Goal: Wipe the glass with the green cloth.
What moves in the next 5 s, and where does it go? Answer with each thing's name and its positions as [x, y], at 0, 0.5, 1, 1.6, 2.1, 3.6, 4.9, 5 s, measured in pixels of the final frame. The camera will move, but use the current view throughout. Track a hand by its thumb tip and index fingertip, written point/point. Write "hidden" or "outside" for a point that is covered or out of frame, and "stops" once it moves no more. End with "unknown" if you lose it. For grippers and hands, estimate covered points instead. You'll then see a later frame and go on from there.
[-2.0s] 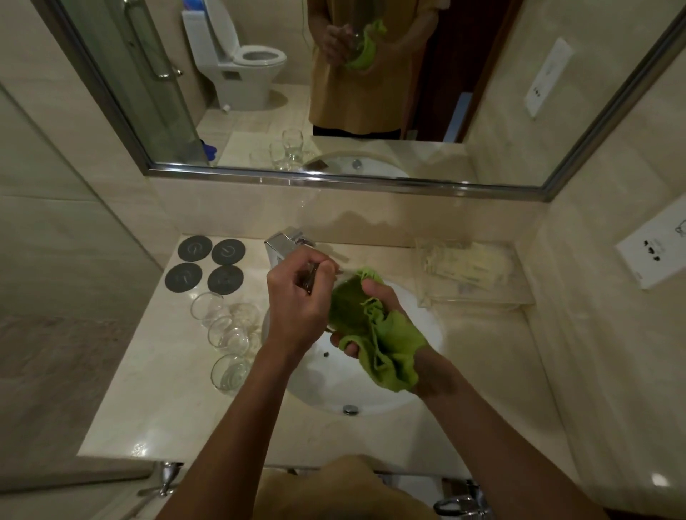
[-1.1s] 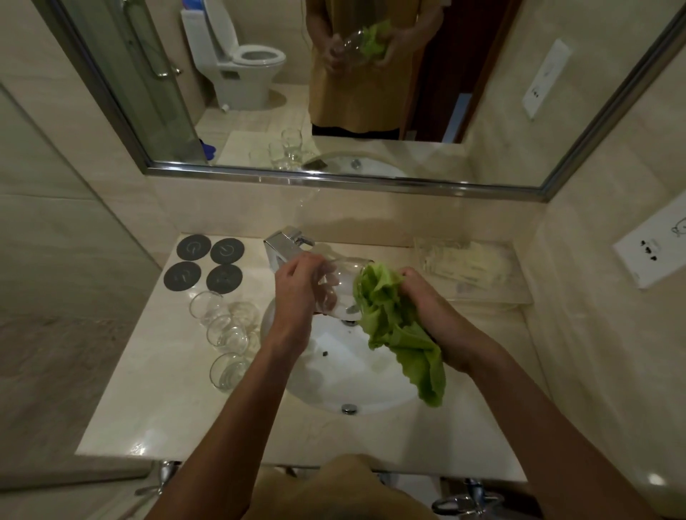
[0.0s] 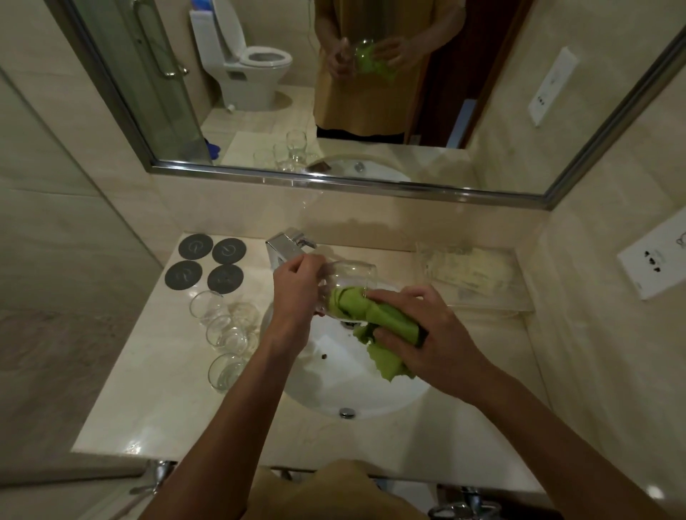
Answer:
green cloth: [382, 325] [362, 285] [354, 309] [367, 293] [358, 303] [338, 299] [353, 303] [366, 293]
clear drinking glass: [347, 289] [356, 292] [342, 280] [364, 306] [357, 281] [338, 316] [350, 282] [352, 276]
left hand: [323, 258]/[332, 268] [335, 258]/[337, 271] [310, 253]/[321, 260] [357, 260]/[359, 312] [328, 252]/[347, 268] [332, 250]/[358, 306] [340, 243]/[348, 268] [340, 245]/[345, 260]
right hand: [375, 332]/[368, 287] [404, 305]/[354, 297] [330, 318]/[321, 291] [412, 303]/[368, 306] [338, 322]/[334, 292] [361, 304]/[350, 310] [346, 319]/[331, 294] [339, 309]/[338, 294]

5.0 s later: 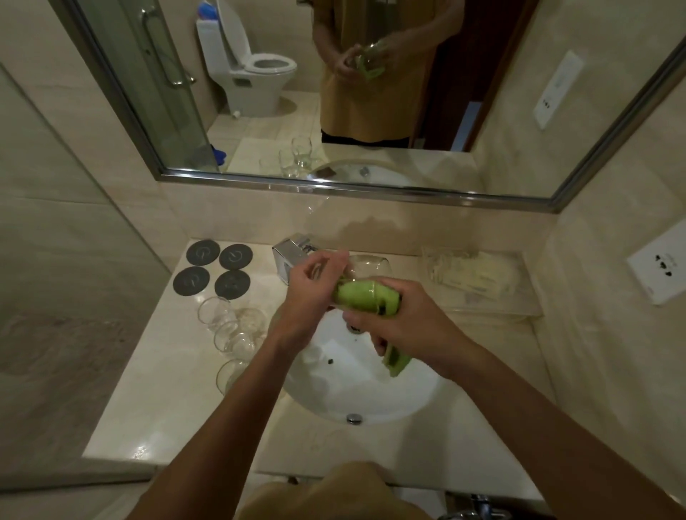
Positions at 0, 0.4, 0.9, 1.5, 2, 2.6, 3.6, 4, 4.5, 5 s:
green cloth: [373, 300] [383, 287] [366, 291] [416, 305] [473, 346] [568, 372] [577, 369] [479, 332] [336, 347] [302, 344]
clear drinking glass: [359, 283] [355, 276] [363, 287] [362, 284] [441, 314] [528, 366] stops
left hand: [347, 252]/[351, 267] [348, 259]/[346, 256] [349, 249]/[363, 275] [351, 250]/[359, 276] [435, 292]/[431, 298] [527, 391]/[536, 340] [529, 388]/[527, 343] [441, 344]/[438, 325] [285, 355]/[275, 339] [264, 391]/[241, 357]
right hand: [347, 316]/[345, 301] [352, 304]/[356, 298] [413, 302]/[362, 295] [404, 303]/[396, 289] [461, 327]/[458, 324] [551, 368]/[560, 366] [572, 364]/[581, 358] [489, 336]/[493, 327] [322, 330]/[339, 326] [298, 356]/[314, 316]

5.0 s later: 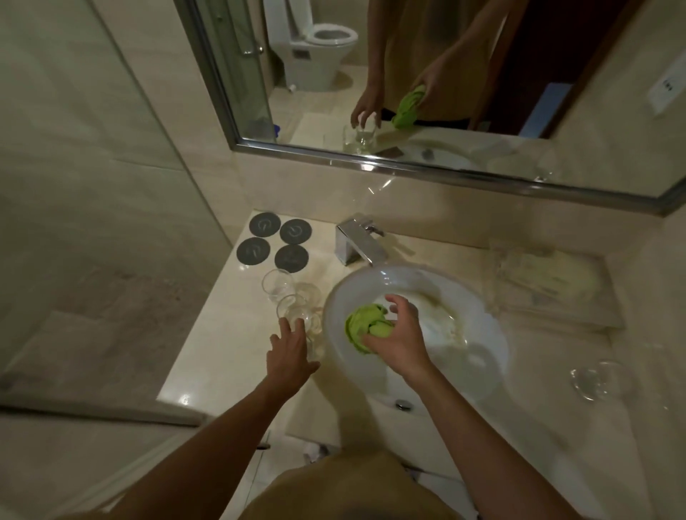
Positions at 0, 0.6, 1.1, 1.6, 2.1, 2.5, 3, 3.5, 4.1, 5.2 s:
green cloth: [367, 326] [429, 338] [457, 338] [484, 354] [435, 354] [432, 348] [433, 316] [461, 352] [469, 338] [444, 299]
clear drinking glass: [298, 343] [354, 327] [398, 317] [413, 327] [406, 310] [408, 295] [418, 280] [438, 276] [452, 274] [424, 273]
left hand: [320, 365]/[300, 330] [363, 307]/[344, 308] [390, 308]/[406, 329] [408, 299]/[406, 312] [424, 285]/[416, 300] [427, 277]/[425, 289] [438, 263]/[433, 270] [461, 256]/[455, 263] [484, 269]/[449, 255] [445, 243]/[423, 268]
right hand: [363, 338]/[380, 300] [435, 323]/[444, 309] [479, 318]/[486, 336] [489, 339]/[493, 337] [429, 333]/[434, 309] [413, 339]/[437, 289] [412, 323]/[448, 278] [435, 321]/[439, 285] [442, 315]/[475, 281] [434, 311]/[456, 270]

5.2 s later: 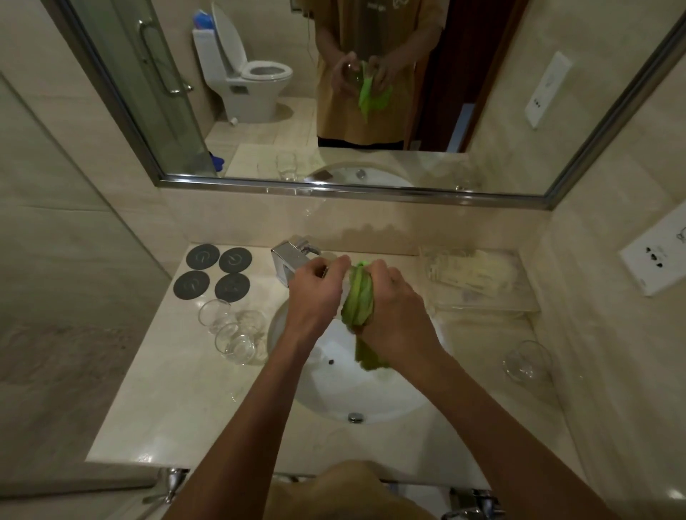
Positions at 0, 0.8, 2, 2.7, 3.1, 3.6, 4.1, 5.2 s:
green cloth: [360, 306] [357, 284] [356, 319] [394, 354] [381, 350] [386, 293] [374, 295] [383, 306]
clear drinking glass: [343, 284] [343, 277] hidden [363, 285] [360, 279] [362, 271] [355, 268] [365, 295]
left hand: [347, 253]/[339, 279] [326, 248]/[339, 265] [348, 252]/[346, 276] [362, 253]/[367, 265] [349, 246]/[360, 258] [351, 235]/[358, 248] [376, 255]/[365, 258] [339, 272]/[388, 292]
right hand: [354, 318]/[366, 277] [355, 314]/[366, 249] [358, 314]/[374, 250] [363, 324]/[345, 299] [349, 319]/[347, 276] [350, 307]/[389, 256] [339, 320]/[375, 234] [339, 330]/[382, 249]

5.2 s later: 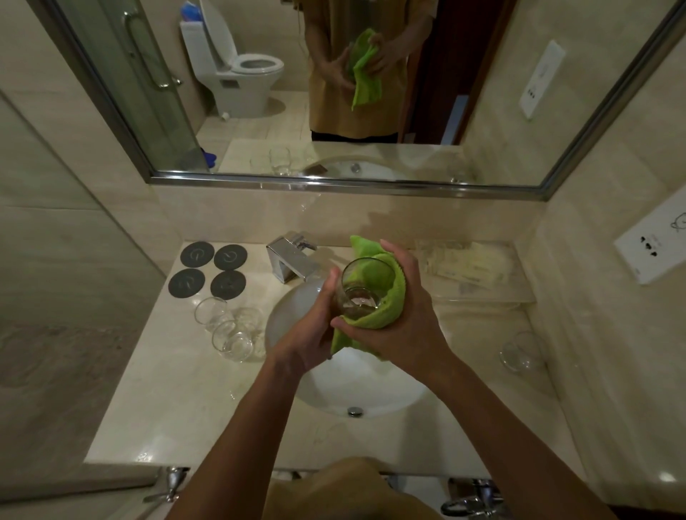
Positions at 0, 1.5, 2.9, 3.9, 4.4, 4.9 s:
green cloth: [382, 300] [374, 332] [380, 346] [369, 330] [346, 296] [396, 302]
clear drinking glass: [363, 289] [346, 288] [342, 280] [336, 277] [329, 284] [350, 295]
left hand: [337, 267]/[386, 286] [355, 276]/[350, 294] [353, 263]/[344, 280] [328, 245]/[332, 260] [323, 253]/[316, 283] [322, 266]/[335, 283]
right hand: [337, 325]/[380, 243] [342, 349]/[344, 265] [340, 336]/[348, 283] [335, 314]/[341, 266] [321, 333]/[340, 261] [379, 260]/[407, 251]

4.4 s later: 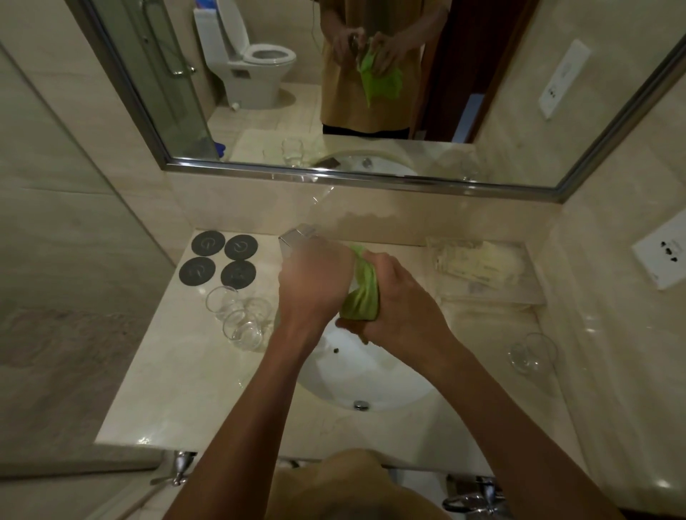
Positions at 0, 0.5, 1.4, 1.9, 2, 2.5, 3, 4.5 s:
green cloth: [363, 289] [413, 297] [384, 275] [384, 292] [388, 311] [402, 272] [390, 304] [423, 302]
clear drinking glass: [347, 277] [367, 288] [361, 277] [366, 279] [370, 282] [376, 283] [378, 279] [396, 290]
left hand: [343, 245]/[335, 275] [340, 258]/[351, 276] [339, 246]/[348, 262] [348, 240]/[352, 261] [355, 241]/[359, 261] [358, 242]/[358, 270] [368, 239]/[355, 265] [384, 280]/[390, 262]
right hand: [338, 324]/[359, 254] [398, 254]/[425, 247] [370, 283]/[402, 248] [368, 278]/[386, 275] [365, 284]/[363, 297] [369, 271]/[387, 273] [364, 276]/[359, 295] [393, 290]/[393, 276]

